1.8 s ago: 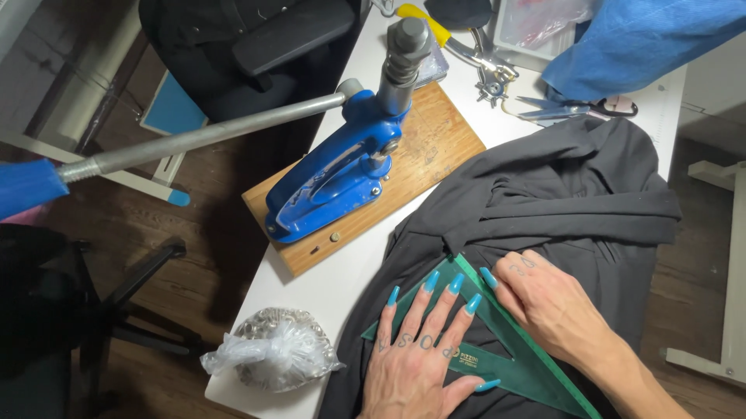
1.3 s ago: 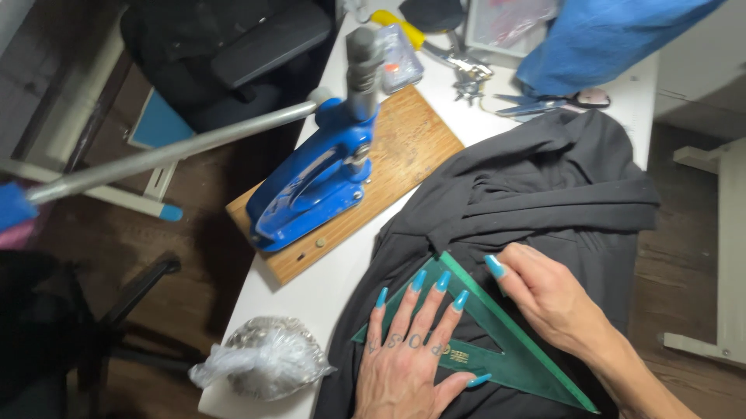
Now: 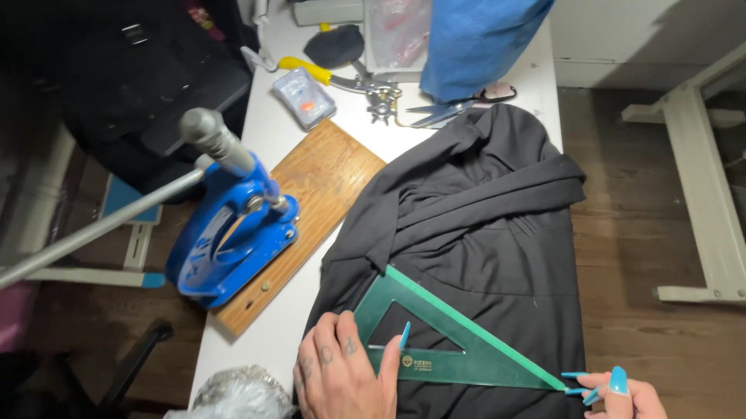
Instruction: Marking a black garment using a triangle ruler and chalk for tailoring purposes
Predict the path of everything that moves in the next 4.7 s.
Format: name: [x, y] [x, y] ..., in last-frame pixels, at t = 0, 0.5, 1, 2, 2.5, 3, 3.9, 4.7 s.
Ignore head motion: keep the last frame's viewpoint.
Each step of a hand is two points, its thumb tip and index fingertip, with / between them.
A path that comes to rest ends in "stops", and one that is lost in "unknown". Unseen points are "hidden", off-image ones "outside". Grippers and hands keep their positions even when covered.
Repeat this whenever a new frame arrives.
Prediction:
green triangle ruler: [441, 343] [466, 367] [474, 350] [471, 355] [472, 359] [474, 357] [471, 358] [468, 360]
left hand: [400, 334]/[348, 318] [410, 347]/[373, 354] [413, 349]/[390, 338] [417, 338]/[382, 343] [419, 341]/[386, 341] [420, 346]/[391, 317] [413, 339]/[406, 314] [413, 347]/[404, 315]
right hand: [615, 379]/[588, 388] [611, 376]/[583, 388] [615, 334]/[597, 348] [619, 351]/[607, 365] [626, 355]/[611, 376] [622, 351]/[610, 367] [615, 359]/[603, 376] [610, 357]/[599, 379]

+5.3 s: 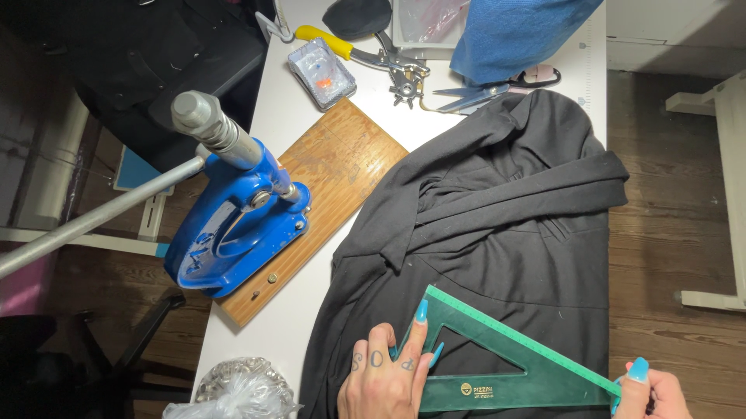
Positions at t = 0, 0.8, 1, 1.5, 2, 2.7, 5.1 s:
green triangle ruler: [484, 362] [484, 360] [484, 362] [474, 363] [473, 364] [473, 367] [624, 392]
left hand: [428, 353]/[420, 317] [428, 352]/[420, 316] [429, 353]/[420, 318] [431, 360]/[417, 317] [433, 362]/[416, 318] [432, 363]/[416, 318] outside/[551, 414]
right hand: [639, 363]/[623, 378] [658, 359]/[651, 363] [597, 336]/[586, 334] [479, 306]/[494, 313] [477, 310]/[492, 314] [480, 308]/[497, 316] outside

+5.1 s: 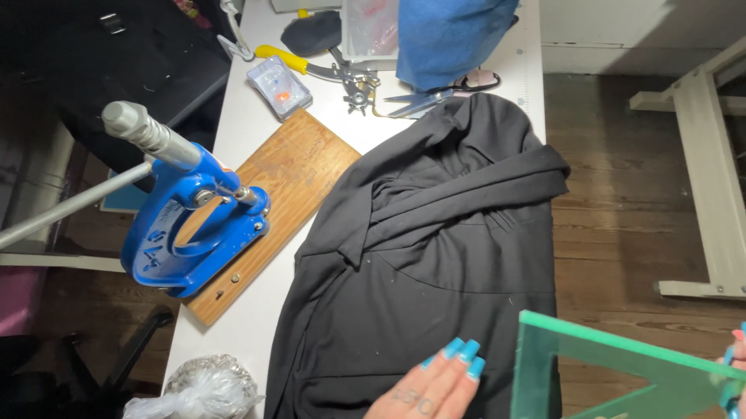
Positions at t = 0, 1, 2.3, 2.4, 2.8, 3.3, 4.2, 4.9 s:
green triangle ruler: [594, 370] [506, 346] [494, 339] [495, 338] [492, 338] [492, 339] [481, 335] [477, 342]
left hand: [470, 404]/[476, 372] [366, 332]/[344, 270] [432, 363]/[445, 338] [431, 363]/[444, 338] [429, 364]/[444, 338] [429, 367]/[442, 341] [424, 362]/[437, 342] [444, 416]/[436, 345]
right hand: [737, 345]/[735, 333] [630, 281]/[618, 305] [611, 287]/[599, 307] [607, 285]/[599, 308] [606, 283]/[593, 302] [606, 285]/[596, 309] [640, 278]/[636, 292] [465, 297]/[483, 296]

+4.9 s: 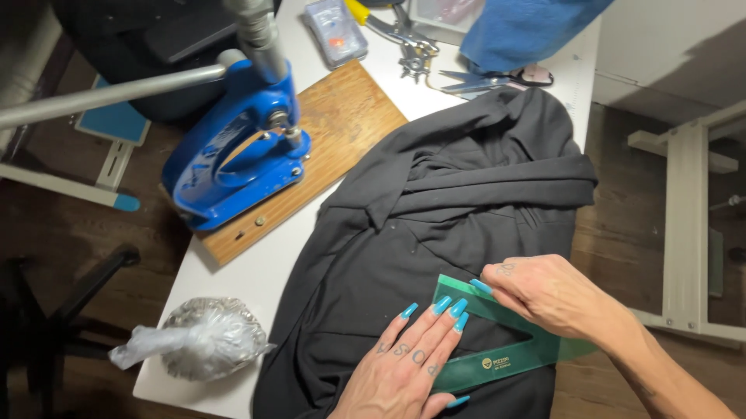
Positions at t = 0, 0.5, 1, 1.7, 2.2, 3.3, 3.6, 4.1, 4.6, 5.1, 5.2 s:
left hand: [451, 398]/[458, 329] [449, 401]/[458, 332] [453, 400]/[460, 332] [470, 393]/[465, 329] [469, 394]/[463, 330] [468, 396]/[463, 329] [470, 392]/[465, 327] [452, 390]/[460, 328] [468, 393]/[463, 331] [457, 395]/[462, 332] [458, 392]/[462, 331]
right hand: [489, 289]/[507, 291] [491, 289]/[509, 294] [512, 271]/[525, 289] [572, 266]/[556, 261] [634, 293]/[619, 308] [619, 289]/[602, 280] [493, 288]/[509, 295] [492, 292]/[508, 296] [493, 289]/[509, 293] [514, 258]/[532, 278] [489, 268]/[505, 280]

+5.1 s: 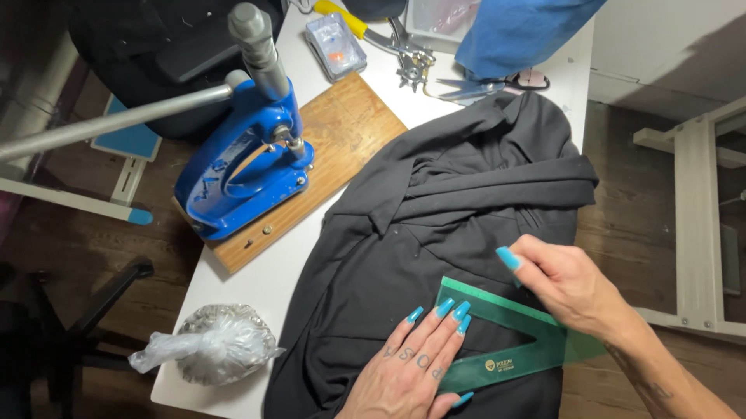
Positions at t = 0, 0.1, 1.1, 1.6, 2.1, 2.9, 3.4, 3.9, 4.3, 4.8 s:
green triangle ruler: [501, 334] [501, 333] [496, 334] [492, 337] [490, 338] [516, 330] [520, 338] [543, 361] [549, 347] [548, 344]
left hand: [457, 395]/[461, 333] [458, 392]/[461, 332] [453, 393]/[458, 333] [450, 399]/[456, 335] [450, 402]/[458, 334] [479, 394]/[469, 329] [504, 399]/[496, 346] unknown
right hand: [509, 258]/[529, 277] [485, 269]/[501, 280] [456, 275]/[474, 277] [452, 276]/[473, 277] [447, 273]/[470, 277] [604, 312]/[606, 326] [641, 304]/[627, 323] [657, 311]/[649, 342] [651, 310]/[650, 343] [651, 305]/[650, 339]

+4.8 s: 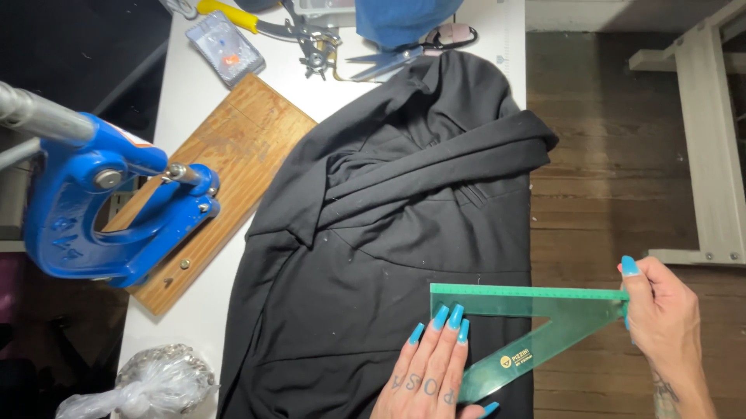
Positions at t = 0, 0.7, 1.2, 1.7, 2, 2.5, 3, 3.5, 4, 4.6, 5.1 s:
right hand: [629, 263]/[632, 301] [627, 265]/[629, 299] [630, 266]/[629, 299] [626, 261]/[623, 292] [625, 262]/[625, 295] [624, 264]/[620, 293] [623, 263]/[620, 292] [624, 264]/[618, 290] [623, 264]/[620, 295] [624, 263]/[620, 298] [624, 264]/[617, 292]

